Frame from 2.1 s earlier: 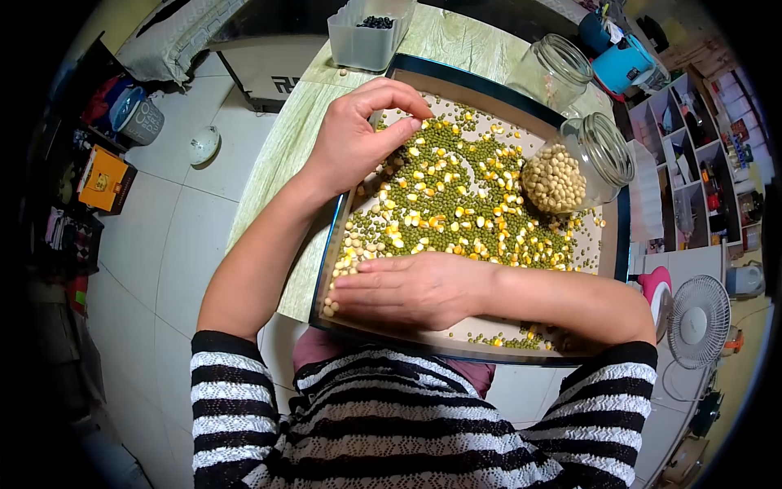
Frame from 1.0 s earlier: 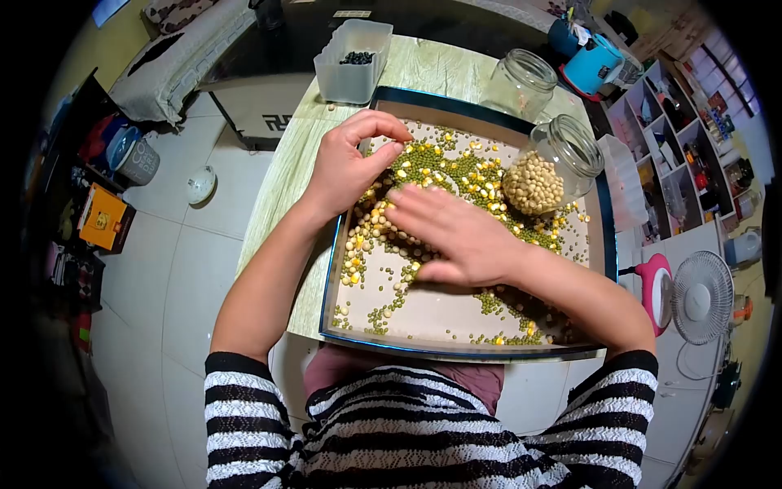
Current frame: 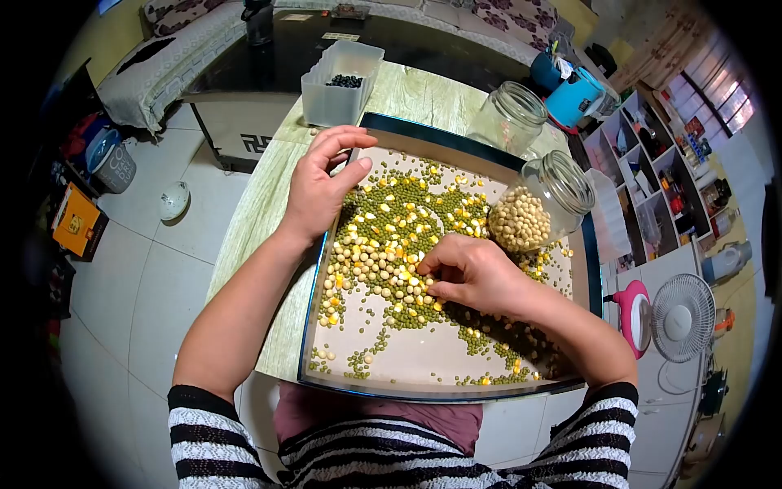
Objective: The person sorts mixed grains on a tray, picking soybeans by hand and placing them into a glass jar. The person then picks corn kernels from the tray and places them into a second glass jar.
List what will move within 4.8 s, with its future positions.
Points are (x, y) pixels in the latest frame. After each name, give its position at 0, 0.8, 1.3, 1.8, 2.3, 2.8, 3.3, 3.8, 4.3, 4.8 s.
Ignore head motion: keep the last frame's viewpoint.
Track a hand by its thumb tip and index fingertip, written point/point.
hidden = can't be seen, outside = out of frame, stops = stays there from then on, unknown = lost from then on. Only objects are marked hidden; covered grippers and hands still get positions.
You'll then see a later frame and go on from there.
right hand: (434, 289)/(428, 271) (584, 177)/(583, 169) (545, 240)/(543, 228) (484, 306)/(477, 291) (464, 296)/(459, 289) (527, 235)/(528, 225) (585, 180)/(585, 166) (437, 300)/(429, 283) (421, 302)/(417, 291) (412, 313)/(405, 301)

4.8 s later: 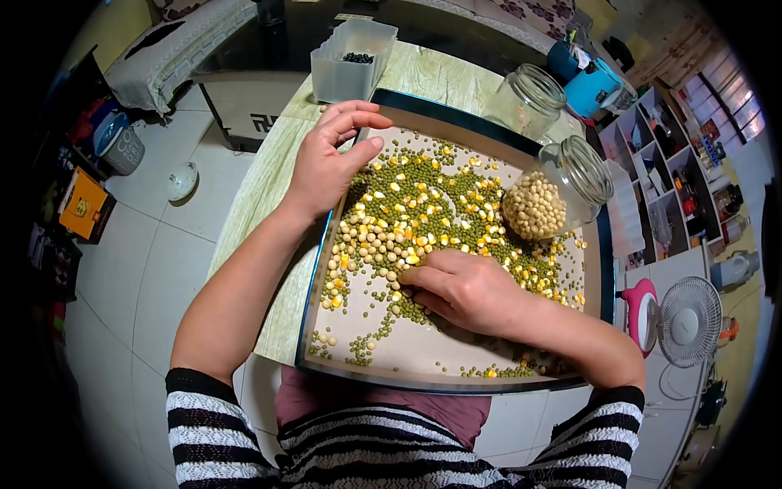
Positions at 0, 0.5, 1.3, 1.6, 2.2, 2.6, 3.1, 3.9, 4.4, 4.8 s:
right hand: (419, 298)/(412, 285) (417, 297)/(417, 287) (426, 290)/(425, 280) (462, 268)/(456, 260) (607, 164)/(607, 156) (507, 262)/(506, 252) (443, 318)/(432, 307) (452, 305)/(448, 295) (568, 200)/(568, 185) (598, 157)/(598, 141)

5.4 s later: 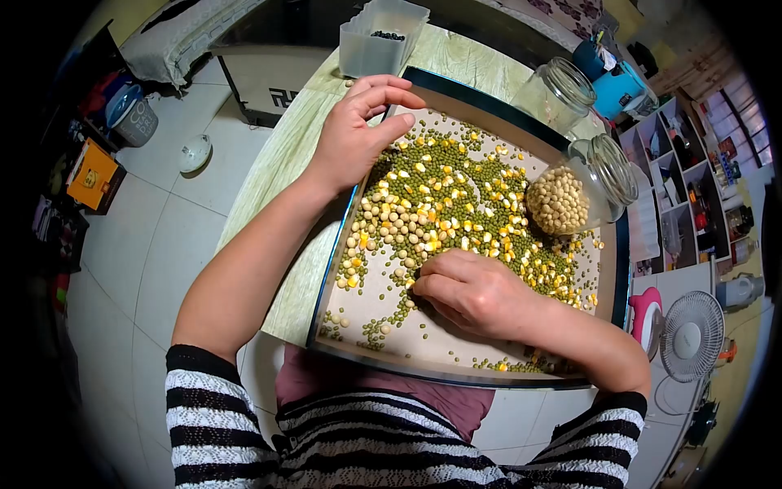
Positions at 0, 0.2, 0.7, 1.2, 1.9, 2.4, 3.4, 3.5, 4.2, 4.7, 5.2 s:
right hand: (430, 301)/(427, 291) (433, 300)/(428, 292) (430, 322)/(425, 309) (637, 169)/(639, 158) (630, 158)/(630, 148) (449, 251)/(445, 239) (455, 254)/(451, 247) (472, 240)/(467, 233) (567, 182)/(564, 170) (444, 256)/(444, 249) (432, 269)/(431, 259)

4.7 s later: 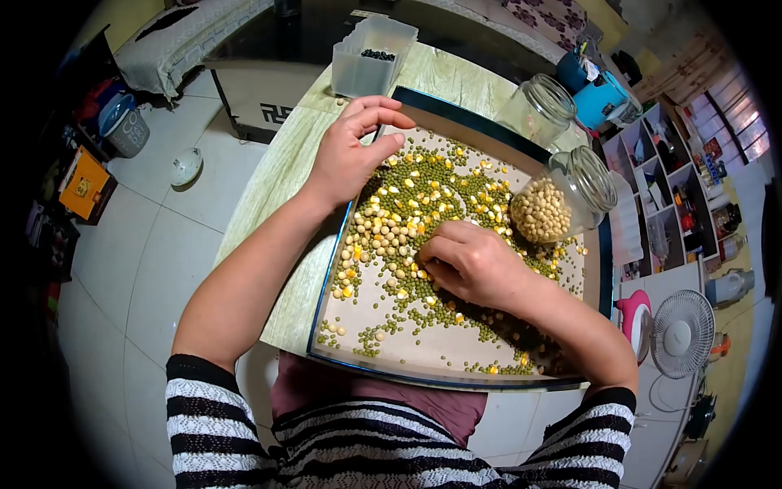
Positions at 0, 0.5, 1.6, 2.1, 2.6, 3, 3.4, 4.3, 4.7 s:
right hand: (433, 267)/(434, 259) (422, 278)/(421, 269) (426, 284)/(425, 275) (615, 161)/(620, 156) (475, 265)/(465, 249) (398, 349)/(387, 336) (414, 286)/(407, 278) (408, 289)/(409, 281) (539, 204)/(530, 189)

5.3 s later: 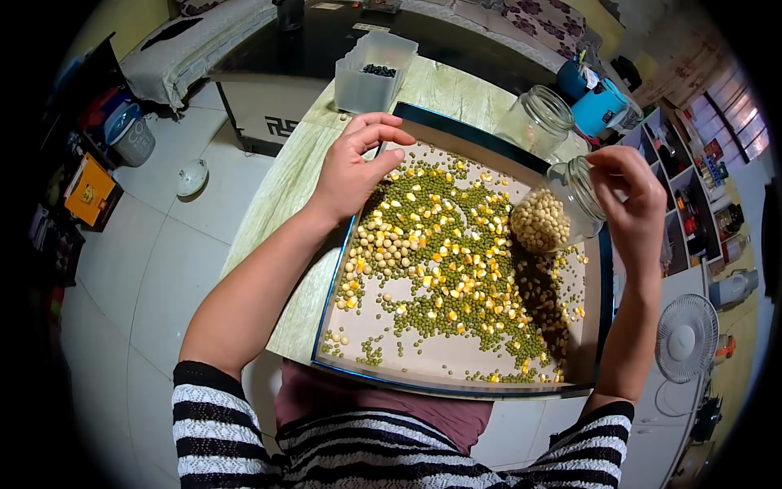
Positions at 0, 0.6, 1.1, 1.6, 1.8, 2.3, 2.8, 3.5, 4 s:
right hand: (591, 177)/(588, 164) (419, 254)/(408, 242) (418, 257)/(414, 248) (411, 280)/(409, 269) (399, 285)/(396, 273) (546, 177)/(535, 164) (570, 176)/(568, 159) (408, 305)/(411, 297) (386, 287)/(387, 281)

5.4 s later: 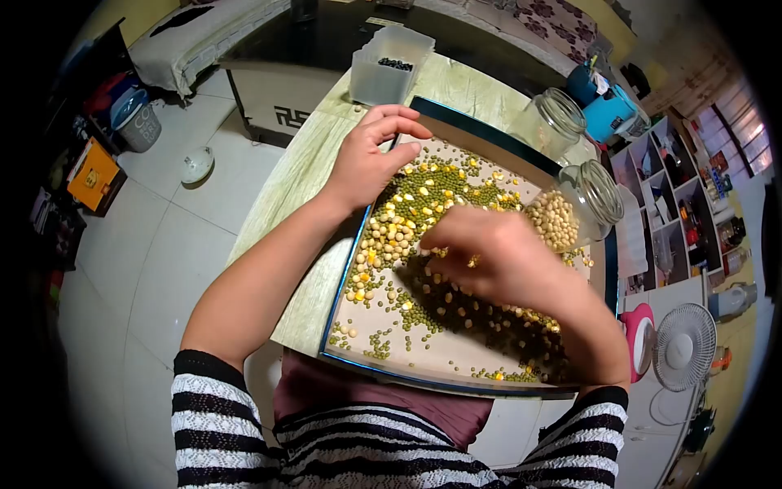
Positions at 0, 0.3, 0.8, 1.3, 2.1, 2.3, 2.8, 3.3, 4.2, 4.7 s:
right hand: (446, 262)/(441, 244) (397, 303)/(403, 293) (431, 244)/(425, 234) (418, 259)/(412, 251) (621, 179)/(616, 169) (607, 162)/(608, 153) (411, 261)/(403, 246) (410, 270)/(404, 261) (607, 182)/(607, 177) (399, 265)/(389, 250)

